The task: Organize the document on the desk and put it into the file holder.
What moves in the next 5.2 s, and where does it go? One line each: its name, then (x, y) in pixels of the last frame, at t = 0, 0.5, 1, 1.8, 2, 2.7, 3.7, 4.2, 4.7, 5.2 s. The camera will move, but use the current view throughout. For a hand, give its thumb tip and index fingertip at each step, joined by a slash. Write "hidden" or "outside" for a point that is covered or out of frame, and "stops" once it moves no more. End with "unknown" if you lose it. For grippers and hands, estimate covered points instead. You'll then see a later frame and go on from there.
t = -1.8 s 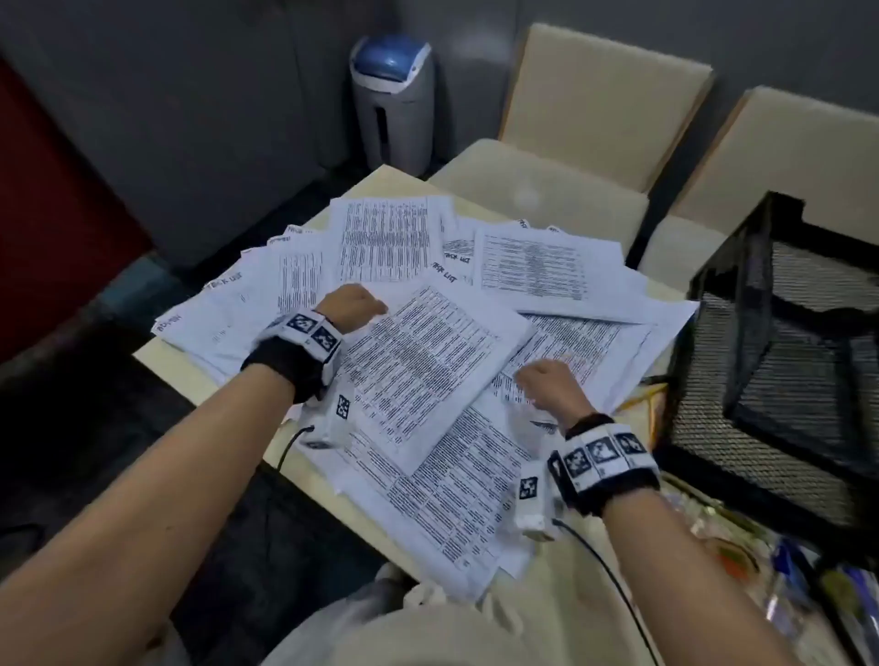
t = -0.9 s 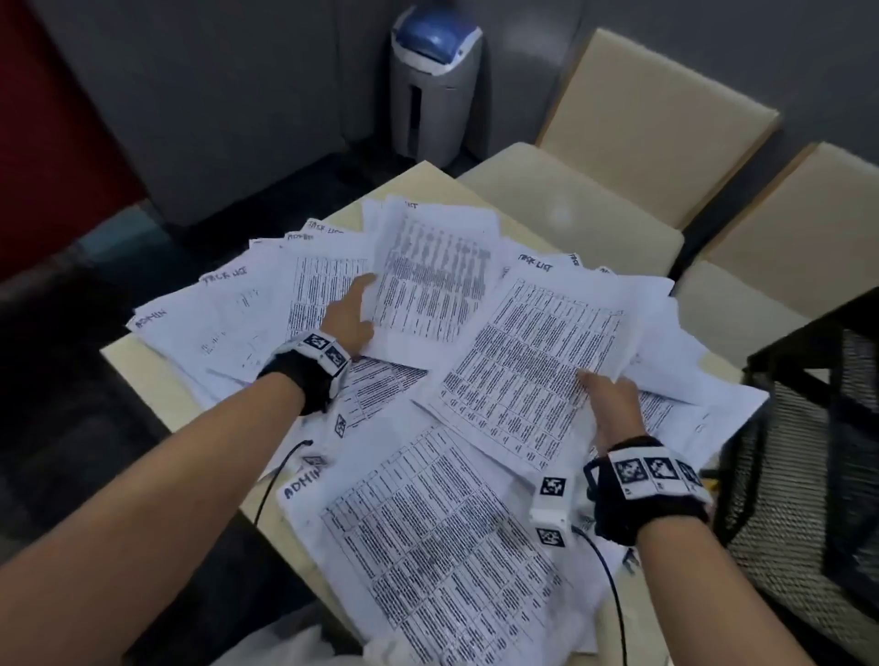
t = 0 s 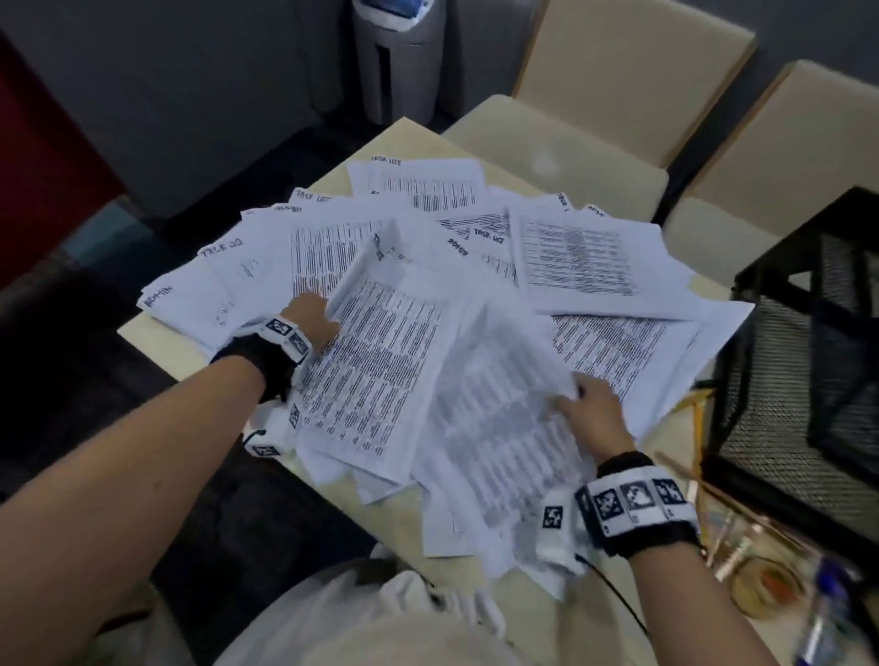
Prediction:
stack of printed sheets: (374, 368) (436, 363) (541, 246) (418, 381) (415, 370) (524, 204) (755, 138) outside (865, 376) outside
left hand: (335, 323)/(325, 325) (392, 349)/(383, 350) (387, 401)/(374, 349) (353, 358)/(347, 399) (367, 363)/(362, 361) (481, 200)/(440, 141) (787, 119)/(781, 105) outside (850, 341)/outside (486, 281)/(442, 297)
right hand: (557, 400)/(552, 401) (478, 361)/(512, 354) (602, 260)/(597, 252) (485, 388)/(490, 364) (464, 399)/(476, 373) (639, 262)/(746, 204) (847, 346)/(871, 312) outside outside (588, 308)/(588, 278)

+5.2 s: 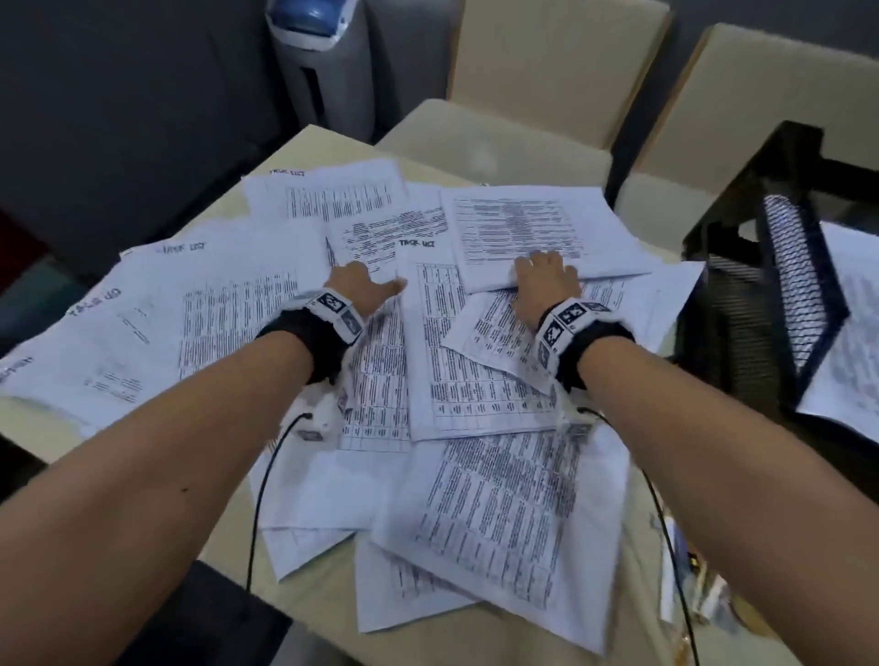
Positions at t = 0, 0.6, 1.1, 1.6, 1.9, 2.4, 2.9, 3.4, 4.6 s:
stack of printed sheets: (529, 236) (484, 295) (530, 323) (558, 162) (528, 269) (790, 91) outside outside (870, 354)
left hand: (404, 281)/(361, 307) (384, 285)/(373, 298) (471, 333)/(453, 338) (448, 230)/(448, 211) (469, 209)/(459, 178) outside outside (873, 306)/outside (214, 376)/(110, 338)
right hand: (525, 295)/(521, 262) (571, 336)/(530, 333) (581, 346)/(580, 341) (635, 258)/(640, 238) (638, 280)/(704, 218) (792, 286)/(834, 233) outside outside (537, 256)/(538, 252)

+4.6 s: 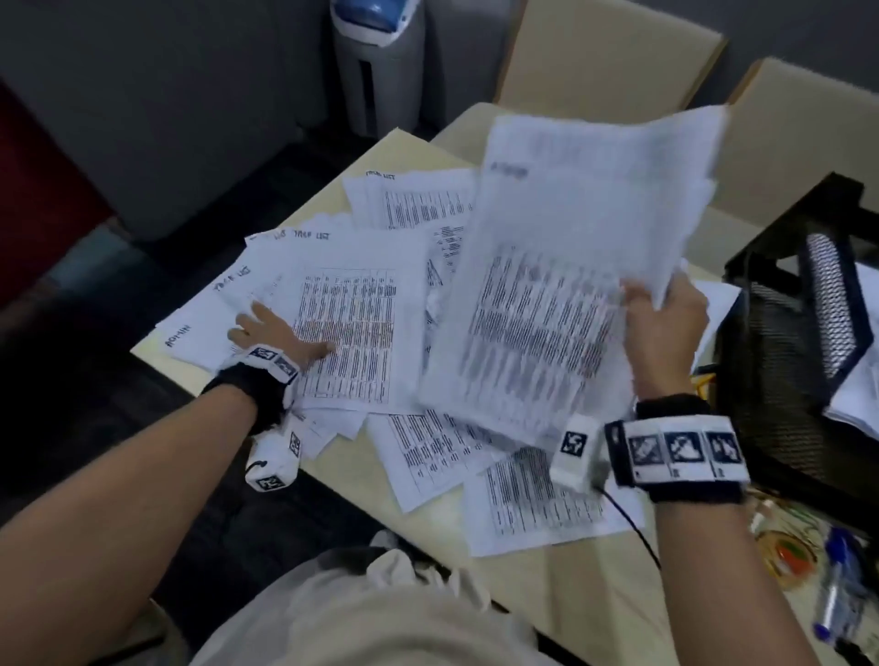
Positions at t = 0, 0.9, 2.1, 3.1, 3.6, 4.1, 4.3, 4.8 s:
stack of printed sheets marked ADMIN: (556, 288) (378, 350) (345, 283) (476, 125) (494, 260) (511, 267) (546, 269) (505, 374)
left hand: (332, 346)/(251, 306) (271, 340)/(265, 332) (243, 240)/(240, 246) (378, 121)/(361, 104) (432, 161)/(412, 168) (352, 298)/(356, 271) (370, 331)/(360, 296) (377, 245)/(392, 261)
right hand: (637, 275)/(633, 271) (429, 300)/(442, 296) (475, 353)/(480, 350) (553, 177)/(602, 145) (557, 259)/(576, 226) (594, 252)/(610, 238) (630, 254)/(641, 232) (576, 373)/(589, 368)

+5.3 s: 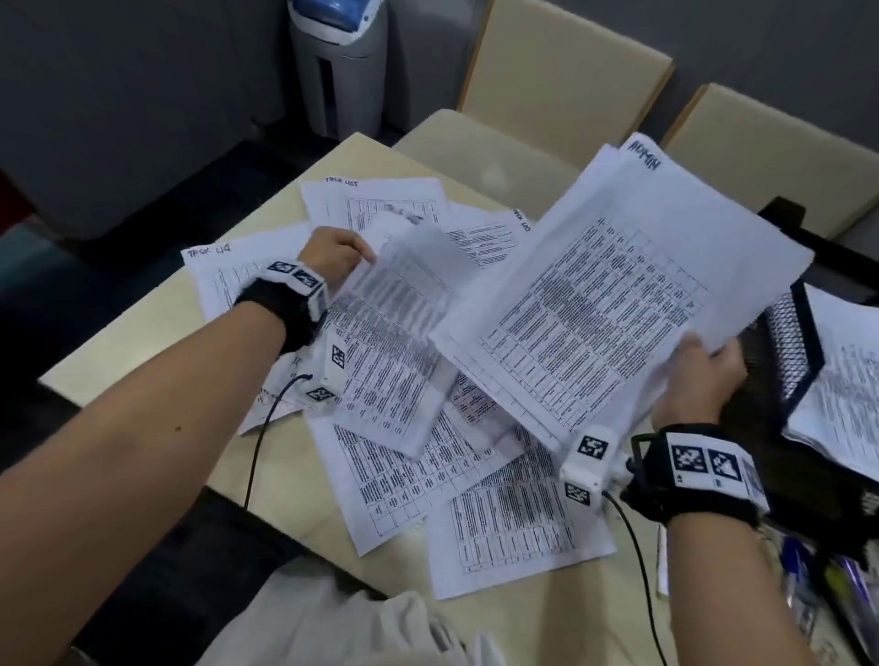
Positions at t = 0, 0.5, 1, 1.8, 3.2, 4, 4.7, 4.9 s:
stack of printed sheets marked ADMIN: (604, 302) (510, 378) (651, 224) (803, 211) (864, 388) stops
stack of printed sheets marked TASK LIST: (629, 332) (629, 332) hidden hidden (613, 335) (580, 300) (434, 301) (431, 311)
left hand: (350, 263)/(373, 264) (494, 324)/(458, 321) (525, 238)/(533, 221) (790, 138)/(778, 120) (467, 333)/(446, 316) (429, 337)/(364, 304) (348, 321)/(351, 297) (359, 302)/(351, 310)
right hand: (683, 342)/(691, 321) (573, 401)/(605, 402) (704, 327)/(734, 287) (809, 365)/(821, 341) (604, 377)/(648, 367) (612, 332)/(612, 326) (477, 323)/(501, 308) (482, 330)/(490, 325)

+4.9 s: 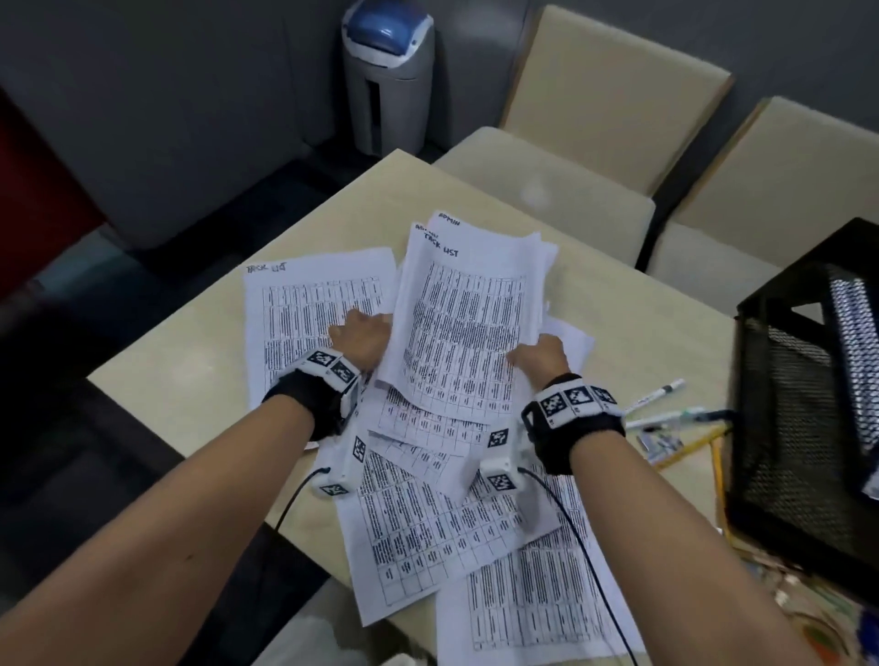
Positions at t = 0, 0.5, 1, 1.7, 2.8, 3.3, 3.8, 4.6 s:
stack of printed sheets marked TASK LIST: (460, 330) (567, 211) (524, 411) (706, 219) (706, 477) outside outside (830, 488)
stack of printed sheets marked ADMIN: hidden hidden (491, 513) (491, 513) (491, 513) (491, 513) (491, 513) (496, 445)
left hand: (388, 317)/(380, 325) (479, 247)/(422, 223) (465, 369)/(442, 356) (534, 238)/(508, 204) (611, 390)/(604, 382) (823, 515)/(773, 481) (770, 463)/(739, 433) (431, 435)/(421, 395)
right hand: (513, 351)/(522, 347) (661, 285)/(655, 276) (578, 435)/(594, 413) (753, 314)/(813, 318) (768, 492)/(761, 474) outside outside (522, 442)/(529, 430)

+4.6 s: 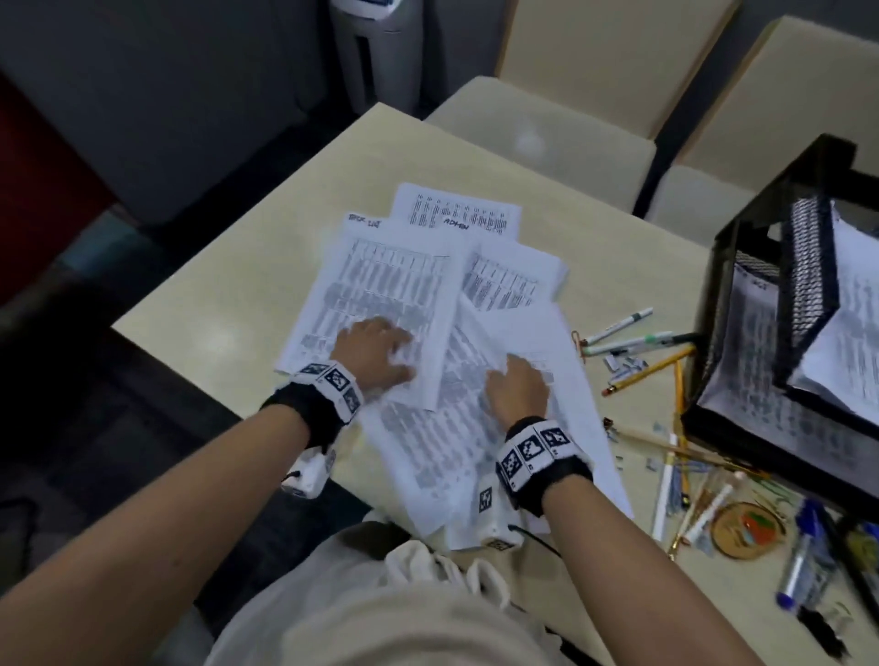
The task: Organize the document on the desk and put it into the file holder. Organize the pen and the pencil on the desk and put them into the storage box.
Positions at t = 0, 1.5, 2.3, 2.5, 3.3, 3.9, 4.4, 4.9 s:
stack of printed sheets marked ADMIN: (433, 336) (447, 334) (490, 175) (462, 258) (810, 470) (804, 437) (794, 426) (794, 426)
wooden pencil: (680, 450) (680, 450) (680, 450) (680, 450) (680, 450) (680, 450) (651, 461) (634, 382)
left hand: (413, 365)/(405, 333) (386, 293)/(345, 312) (455, 179)/(423, 136) (447, 240)/(429, 213) (734, 397)/(710, 387) (721, 396)/(703, 383) (668, 438)/(661, 410) (640, 415)/(629, 433)
right hand: (496, 369)/(506, 360) (528, 347)/(542, 336) (585, 236)/(635, 217) (556, 275)/(573, 255) (872, 544)/(859, 546) outside/(877, 483) (755, 480)/(737, 467) (724, 470)/(709, 475)

